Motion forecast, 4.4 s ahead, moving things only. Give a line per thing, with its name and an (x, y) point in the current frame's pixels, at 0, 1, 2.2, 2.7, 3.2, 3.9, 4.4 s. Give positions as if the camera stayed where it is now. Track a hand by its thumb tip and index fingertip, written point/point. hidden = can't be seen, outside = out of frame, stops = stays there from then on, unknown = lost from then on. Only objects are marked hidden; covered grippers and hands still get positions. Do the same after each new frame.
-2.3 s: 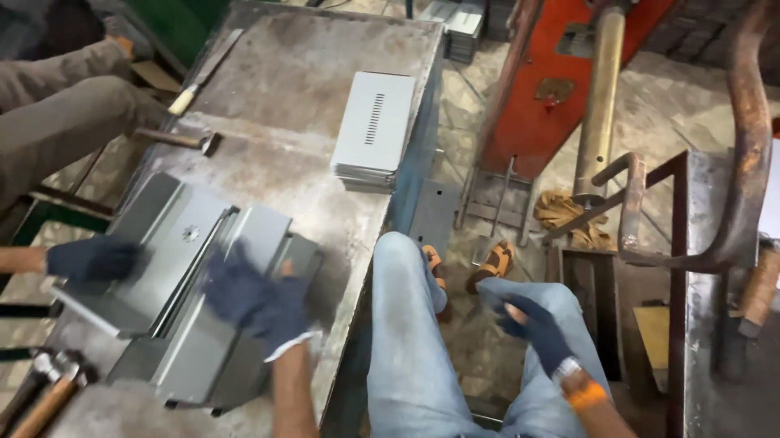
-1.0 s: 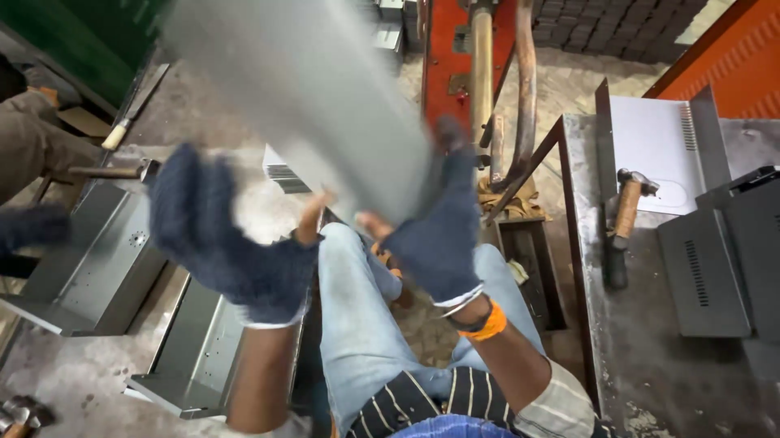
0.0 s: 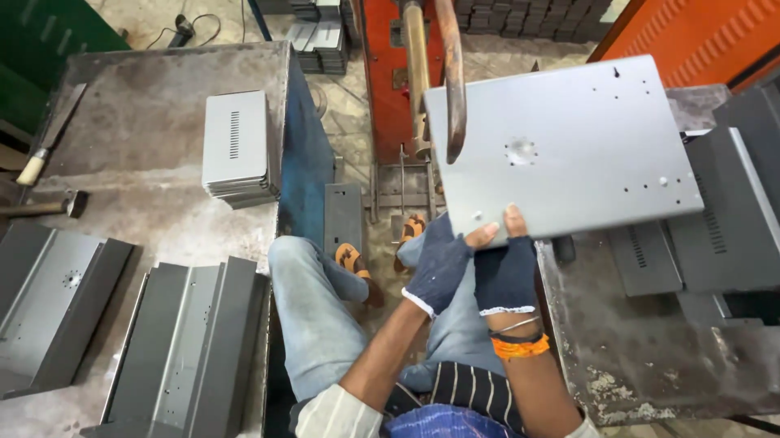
gray sheet-metal enclosure body: (558, 148) (507, 129) (519, 133) (516, 133) (513, 132) (512, 131) (512, 119)
small gray vented end panel: (235, 135) (228, 127) (240, 111) (361, 230) (377, 201) (406, 188) (408, 164)
left hand: (494, 232)/(490, 221) (246, 154)/(194, 161) (234, 162)/(244, 150) (359, 223)/(400, 223) (379, 206)/(402, 213) (388, 173)/(418, 173) (450, 240)/(400, 174)
right hand: (514, 215)/(506, 197) (482, 212)/(479, 203) (497, 203)/(490, 193) (497, 209)/(489, 197) (494, 203)/(485, 194) (491, 199)/(486, 189) (498, 189)/(487, 178)

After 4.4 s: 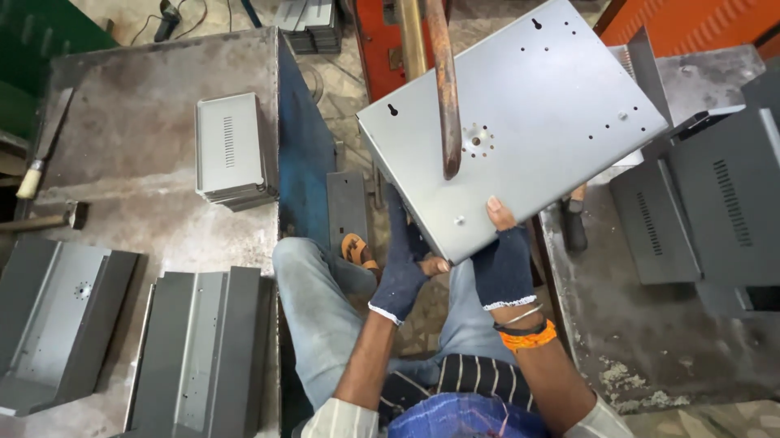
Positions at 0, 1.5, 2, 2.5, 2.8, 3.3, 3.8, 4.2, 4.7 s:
gray sheet-metal enclosure body: (512, 129) (506, 73) (509, 91) (506, 125) (481, 134) (504, 107) (510, 107) stops
small gray vented end panel: (400, 195) (400, 125) (403, 152) (429, 204) (447, 239) (480, 218) (487, 217) stops
left hand: (449, 262)/(394, 187) (452, 200)/(395, 126) (455, 219)/(399, 147) (384, 181)/(360, 146) (369, 204)/(377, 162) (407, 192)/(423, 165) (410, 189)/(424, 167) (411, 186)/(425, 168) (409, 193)/(424, 166)
right hand: (498, 206)/(487, 191) (488, 137)/(482, 120) (491, 160)/(483, 136) (524, 208)/(506, 185) (539, 187)/(525, 160) (576, 153)/(542, 146) (577, 154)/(549, 150) (576, 152)/(553, 148) (578, 152)/(548, 142)

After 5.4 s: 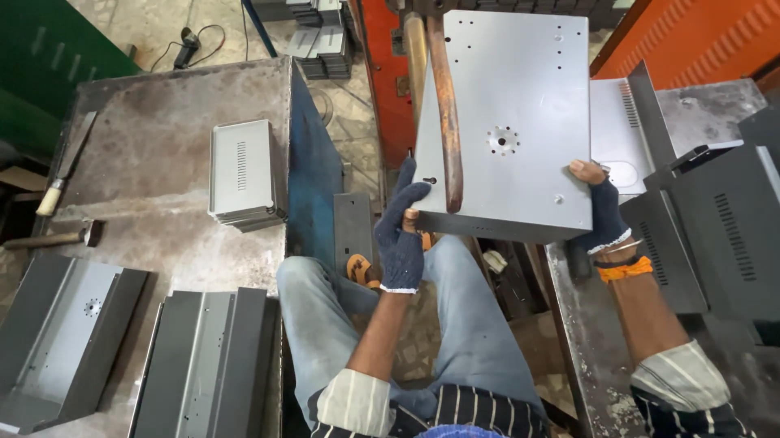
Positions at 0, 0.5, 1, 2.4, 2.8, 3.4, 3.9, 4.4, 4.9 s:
gray sheet-metal enclosure body: (507, 124) (505, 116) (512, 116) (449, 120) (431, 120) (427, 118) (424, 121) (486, 118) (496, 165)
small gray vented end panel: (491, 227) (508, 216) (526, 221) (430, 225) (409, 223) (402, 218) (394, 219) (457, 221) (419, 239)
left hand: (415, 205)/(427, 189) (430, 201)/(435, 179) (451, 220)/(444, 189) (355, 206)/(363, 195) (332, 198)/(350, 210) (320, 197)/(339, 193) (315, 197)/(333, 193) (381, 192)/(380, 174) (421, 221)/(389, 192)
right hand: (576, 166)/(547, 163) (584, 145)/(556, 138) (593, 143)/(564, 131) (525, 164)/(511, 157) (492, 165)/(475, 150) (488, 163)/(467, 151) (482, 171)/(465, 164) (523, 181)/(505, 175) (495, 218)/(481, 211)

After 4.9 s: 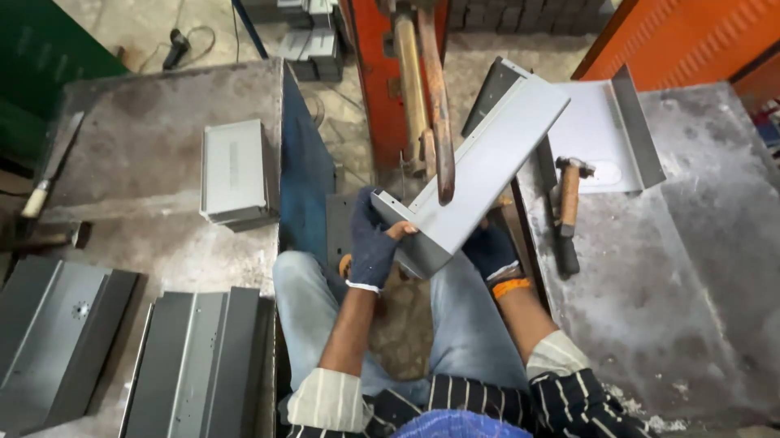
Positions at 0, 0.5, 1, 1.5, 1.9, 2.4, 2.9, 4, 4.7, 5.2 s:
gray sheet-metal enclosure body: (481, 164) (454, 202) (444, 208) (449, 216) (446, 204) (467, 187) (382, 148) (388, 152) (384, 149) (458, 158)
small gray vented end panel: (409, 240) (409, 269) (414, 275) (419, 284) (414, 275) (408, 242) (355, 231) (364, 241) (358, 238) (397, 224)
wooden-handled ball-peen hammer: (569, 192) (567, 190) (540, 279) (524, 338) (522, 306) (548, 301) (486, 281) (526, 246) (565, 171) (565, 171)
left hand: (410, 221)/(377, 194) (412, 227)/(382, 217) (416, 232)/(380, 232) (414, 235)/(382, 235) (390, 240)/(384, 247) (362, 214)/(394, 205) (309, 233)/(340, 194) (324, 241)/(348, 212) (310, 241)/(328, 213) (344, 208)/(376, 191)
right hand: (483, 216)/(470, 210) (549, 198)/(577, 196) (535, 249)/(536, 243) (502, 291)/(499, 278) (494, 272)/(497, 253) (531, 288)/(534, 269) (470, 281)/(477, 253) (509, 248)/(520, 232) (483, 128)/(465, 146) (506, 188)/(496, 178)

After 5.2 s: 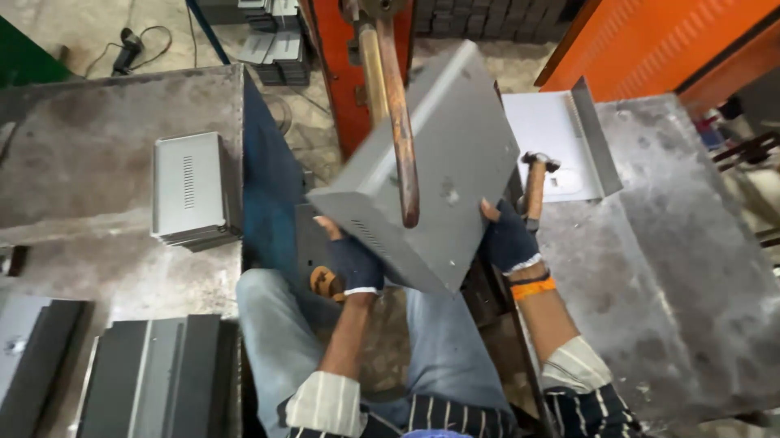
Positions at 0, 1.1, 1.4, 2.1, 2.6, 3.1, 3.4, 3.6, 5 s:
gray sheet-metal enclosure body: (433, 170) (507, 178) (506, 180) (508, 177) (509, 176) (502, 164) (494, 160) (494, 159) (443, 262)
small gray vented end panel: (372, 238) (393, 231) (393, 230) (395, 232) (393, 230) (394, 222) (386, 205) (386, 206) (446, 280)
left hand: (316, 223)/(350, 204) (401, 234)/(380, 180) (401, 234)/(380, 177) (402, 232)/(382, 179) (400, 233)/(379, 183) (400, 228)/(378, 177) (395, 199)/(380, 155) (381, 191)/(378, 157) (339, 243)/(352, 258)
right hand: (481, 202)/(471, 190) (432, 168)/(459, 182) (432, 165)/(463, 180) (432, 164)/(463, 179) (431, 165)/(461, 179) (438, 168)/(457, 176) (432, 157)/(450, 158) (430, 154)/(452, 158) (543, 238)/(503, 233)

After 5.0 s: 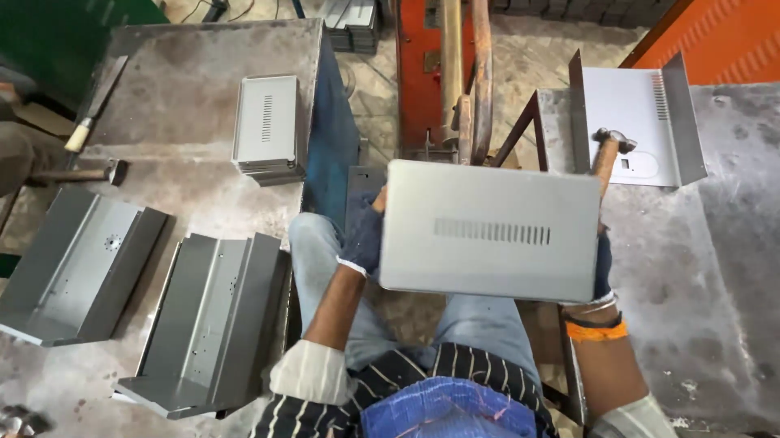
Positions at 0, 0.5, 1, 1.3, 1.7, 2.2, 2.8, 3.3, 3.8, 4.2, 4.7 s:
gray sheet-metal enclosure body: (490, 213) (363, 128) (368, 122) (365, 124) (364, 130) (373, 119) (384, 104) (385, 157) (411, 246) (640, 337) outside
small gray vented end panel: (490, 231) (323, 43) (329, 40) (325, 45) (324, 45) (320, 37) (334, 12) (332, 70) (331, 181) (539, 230) (732, 229)
left hand: (391, 182)/(401, 201) (437, 121)/(415, 127) (436, 113)/(413, 125) (434, 111)/(412, 120) (434, 121)/(418, 124) (440, 108)/(426, 107) (448, 102)/(436, 102) (448, 148)/(431, 147) (483, 217)/(460, 229) (766, 334)/(706, 342) (688, 279)/(684, 280)
right hand: (598, 199)/(555, 192) (471, 190)/(493, 127) (465, 185)/(486, 131) (471, 184)/(484, 137) (471, 189)/(483, 137) (483, 149)/(488, 119) (493, 144)/(500, 118) (485, 193)/(497, 156) (557, 256)/(545, 193) outside (762, 210)/outside

